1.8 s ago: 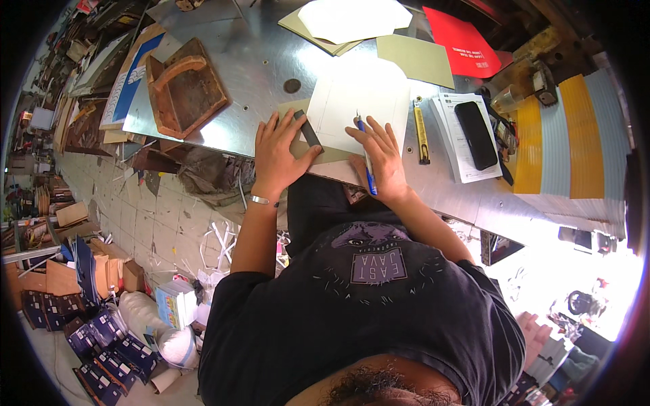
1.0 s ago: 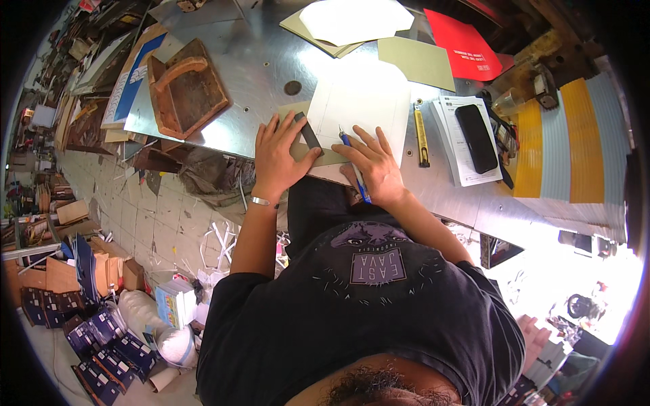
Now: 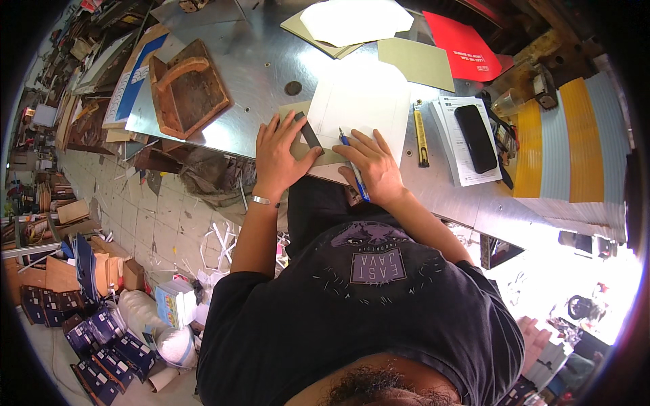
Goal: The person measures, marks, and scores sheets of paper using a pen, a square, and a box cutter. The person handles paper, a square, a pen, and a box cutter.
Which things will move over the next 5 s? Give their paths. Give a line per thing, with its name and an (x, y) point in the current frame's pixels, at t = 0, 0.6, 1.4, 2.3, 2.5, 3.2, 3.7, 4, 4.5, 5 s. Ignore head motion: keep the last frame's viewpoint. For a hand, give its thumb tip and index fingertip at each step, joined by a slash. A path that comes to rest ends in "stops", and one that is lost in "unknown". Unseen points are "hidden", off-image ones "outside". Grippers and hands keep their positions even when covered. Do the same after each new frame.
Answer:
blue pen: (353, 166) (355, 167) (355, 171) (356, 170) (356, 170) (357, 170) (412, 140) (442, 144) (431, 141) (431, 141)
left hand: (317, 149)/(304, 119) (317, 152)/(304, 121) (317, 157)/(302, 128) (318, 156)/(302, 127) (317, 157)/(302, 128) (320, 155)/(303, 127) (320, 157)/(306, 139) stops
right hand: (343, 169)/(338, 148) (344, 170)/(339, 151) (345, 173)/(340, 154) (345, 172)/(339, 154) (345, 172)/(339, 153) (348, 172)/(341, 150) (413, 133)/(402, 111) (455, 140)/(435, 111) (420, 139)/(422, 118) (397, 154)/(398, 126)

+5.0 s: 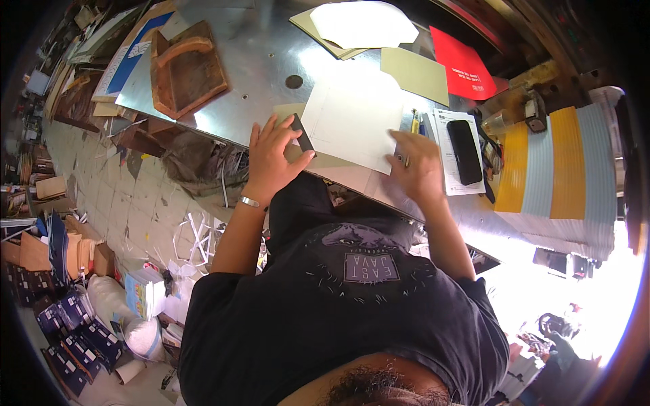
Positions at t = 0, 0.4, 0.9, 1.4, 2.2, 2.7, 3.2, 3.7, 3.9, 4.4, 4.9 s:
left hand: (310, 153)/(298, 135) (310, 153)/(296, 126) (311, 152)/(295, 122) unknown
right hand: (388, 159)/(392, 132) (350, 174)/(350, 148) stops

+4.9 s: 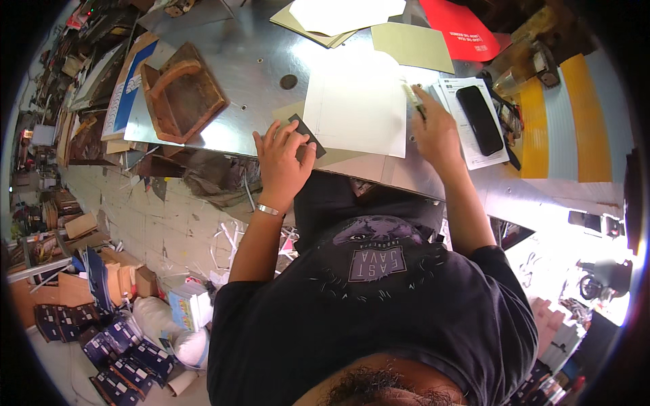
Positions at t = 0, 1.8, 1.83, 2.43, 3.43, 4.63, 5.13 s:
small black square ruler: (307, 136) (310, 136) (310, 136) (309, 137) (295, 137) (254, 149) hidden
yellow box cutter: (415, 103) (319, 134) (319, 135) (330, 150) (445, 136) (417, 137) (402, 143)
left hand: (312, 145)/(304, 140) (316, 147)/(307, 141) (316, 147)/(307, 141) (315, 146)/(306, 143) (301, 136)/(277, 117) (255, 163)/(258, 138) (232, 163)/(231, 157)
right hand: (415, 114)/(411, 91) (345, 163)/(329, 136) (345, 164)/(330, 137) (355, 177)/(338, 150) (420, 145)/(425, 132) (405, 153)/(412, 142) (400, 154)/(399, 145)

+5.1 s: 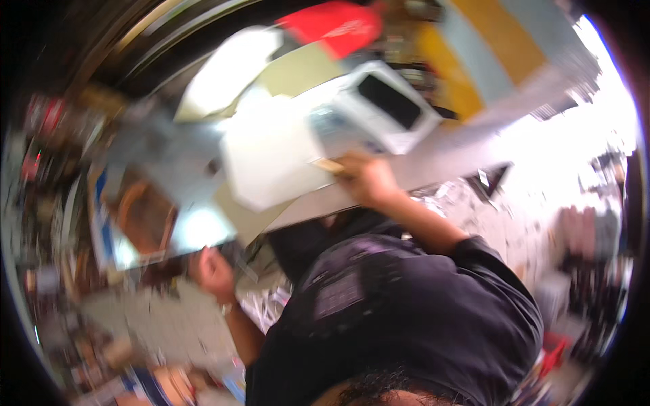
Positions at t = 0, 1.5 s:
white paper sheet with marked lines: (276, 152) (260, 160)
left hand: (210, 252)/(206, 248) (237, 243)/(228, 225)
right hand: (336, 176)/(332, 168) (283, 221)/(272, 202)

